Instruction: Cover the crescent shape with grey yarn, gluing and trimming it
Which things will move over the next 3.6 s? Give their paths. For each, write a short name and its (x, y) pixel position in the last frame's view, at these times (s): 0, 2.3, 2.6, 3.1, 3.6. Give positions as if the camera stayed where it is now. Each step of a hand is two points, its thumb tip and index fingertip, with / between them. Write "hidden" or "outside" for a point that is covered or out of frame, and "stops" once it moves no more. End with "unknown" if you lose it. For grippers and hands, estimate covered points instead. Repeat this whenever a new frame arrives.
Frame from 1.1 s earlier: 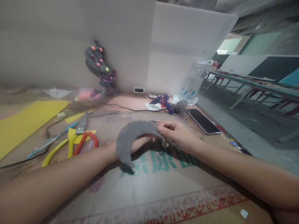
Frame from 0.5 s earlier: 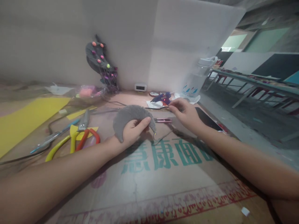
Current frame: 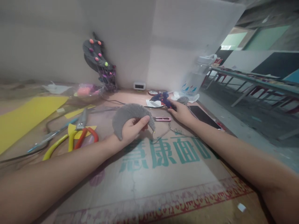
grey yarn-wrapped crescent: (128, 113) (120, 105) (119, 104) stops
blue hot glue gun: (163, 98) (170, 118) (169, 118) (170, 118) (174, 105)
left hand: (151, 117)/(145, 130) (136, 106)/(139, 115) stops
right hand: (169, 109)/(167, 99) (163, 124)/(168, 127) (162, 124)/(166, 126) (163, 122)/(165, 123) (168, 109)/(169, 116)

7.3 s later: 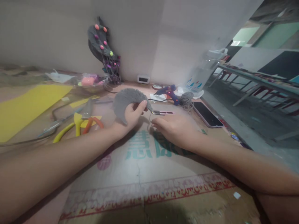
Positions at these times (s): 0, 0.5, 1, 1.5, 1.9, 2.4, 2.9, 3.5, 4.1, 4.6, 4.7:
grey yarn-wrapped crescent: (126, 97) (126, 97) (126, 97) (126, 97) (128, 99) (128, 99) (127, 98) (124, 96) (120, 95) (123, 97) (124, 97)
pink thread snips: (163, 113) (163, 113) (163, 113) hidden hidden hidden (159, 112) (181, 86) (156, 112) (157, 109) (157, 109)
loose grey yarn strand: (151, 122) (159, 108) (157, 111) (156, 118) (156, 115) (156, 115) (161, 116) (167, 117) hidden hidden hidden
left hand: (146, 101)/(146, 110) (145, 101)/(146, 111) (145, 100)/(146, 111) (146, 101)/(146, 111) (148, 103)/(148, 113) (149, 103)/(149, 114) (147, 101)/(148, 112) (143, 97)/(145, 107) (137, 94)/(142, 105) (143, 97)/(145, 108) (145, 98)/(146, 110)
right hand: (155, 125)/(156, 127) (163, 107)/(163, 111) (165, 111)/(159, 101) (156, 114)/(156, 112) (156, 112)/(157, 115) (158, 110)/(156, 111) (163, 112)/(160, 109) (182, 91)/(178, 89) (156, 116)/(154, 119) (159, 113)/(155, 111) (158, 114)/(154, 111)

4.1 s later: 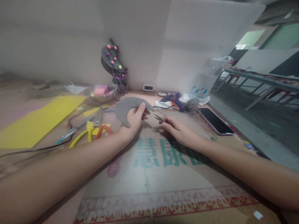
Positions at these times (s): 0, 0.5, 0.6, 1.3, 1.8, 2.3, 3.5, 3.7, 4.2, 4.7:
grey yarn-wrapped crescent: (128, 105) (132, 106) (132, 107) (133, 107) (133, 107) (137, 108) (135, 108) (135, 108) (134, 108) (132, 109)
pink thread snips: (162, 120) (163, 117) (163, 117) (163, 118) (168, 110) hidden (166, 122) (166, 122) (166, 122) (162, 119)
loose grey yarn strand: hidden hidden hidden hidden hidden hidden (166, 118) (169, 111) (169, 108) hidden
left hand: (144, 103)/(148, 113) (149, 105)/(152, 116) (151, 106)/(153, 118) (152, 106)/(153, 118) (152, 106)/(153, 117) (154, 111)/(155, 121) (151, 109)/(154, 120) (151, 109)/(153, 119) (150, 108)/(152, 118) (147, 106)/(150, 116)
right hand: (162, 124)/(160, 127) (165, 121)/(160, 119) (164, 121)/(160, 119) (164, 122)/(160, 121) (168, 116)/(164, 112) (162, 122)/(162, 126) (167, 114)/(164, 119) (170, 113)/(170, 118) (173, 110)/(169, 109) (164, 125)/(164, 120)

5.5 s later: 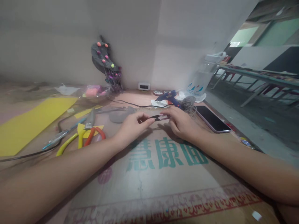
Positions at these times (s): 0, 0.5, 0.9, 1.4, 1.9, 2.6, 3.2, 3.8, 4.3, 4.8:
grey yarn-wrapped crescent: (120, 116) (120, 116) (120, 116) (130, 112) (151, 103) (154, 111) (153, 111) stops
pink thread snips: (160, 117) (163, 112) (163, 110) (159, 117) (162, 115) stops
left hand: (154, 120)/(151, 121) (145, 112)/(144, 121) (162, 136)/(169, 134) (129, 122)/(127, 118) (149, 113)/(143, 115) (154, 122)/(148, 128) (154, 123)/(148, 132) stops
right hand: (170, 119)/(161, 115) (174, 115)/(164, 111) (172, 113)/(163, 110) (167, 116)/(161, 115) (163, 114)/(161, 121) (156, 126)/(161, 131) (155, 126)/(160, 128) (155, 127)/(159, 130) stops

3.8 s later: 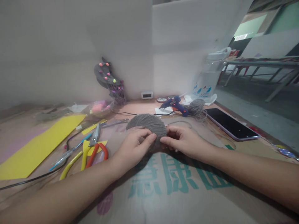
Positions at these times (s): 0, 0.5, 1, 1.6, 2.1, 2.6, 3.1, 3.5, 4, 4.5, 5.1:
grey yarn-wrapped crescent: (152, 123) (150, 123) (150, 123) (149, 124) (148, 123) (151, 121) (165, 127) (168, 123) (168, 120) (168, 123) (166, 122)
left hand: (155, 134)/(150, 149) (155, 133)/(150, 145) (156, 135)/(151, 146) (157, 135)/(151, 145) (155, 132)/(147, 145) (156, 134)/(152, 135) (159, 143)/(165, 139) (159, 139)/(160, 140) (158, 139)/(160, 144) (156, 142)/(162, 141) (159, 137)/(161, 142)
right hand: (159, 141)/(164, 143) (161, 138)/(163, 144) (161, 138)/(163, 145) (161, 140)/(164, 143) (159, 137)/(164, 142) (163, 141)/(161, 149) (162, 137)/(160, 139) (160, 137)/(163, 144) (161, 135)/(163, 142) (160, 137)/(160, 140) (160, 136)/(165, 142)

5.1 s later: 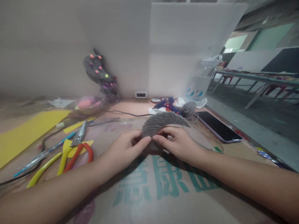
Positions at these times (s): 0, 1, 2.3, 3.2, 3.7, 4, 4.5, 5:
grey yarn-wrapped crescent: (161, 121) (160, 120) (155, 111) (165, 121) (165, 120) (164, 120) (157, 118) (153, 127)
pink thread snips: (165, 128) (165, 128) hidden (172, 133) (173, 130) (172, 130) (171, 131) (171, 137)
left hand: (152, 137)/(154, 143) (150, 133)/(150, 141) (146, 128)/(143, 135) (155, 143)/(150, 150) (156, 148)/(151, 152) (153, 144)/(150, 152) (150, 139)/(145, 150) (146, 140)/(140, 150)

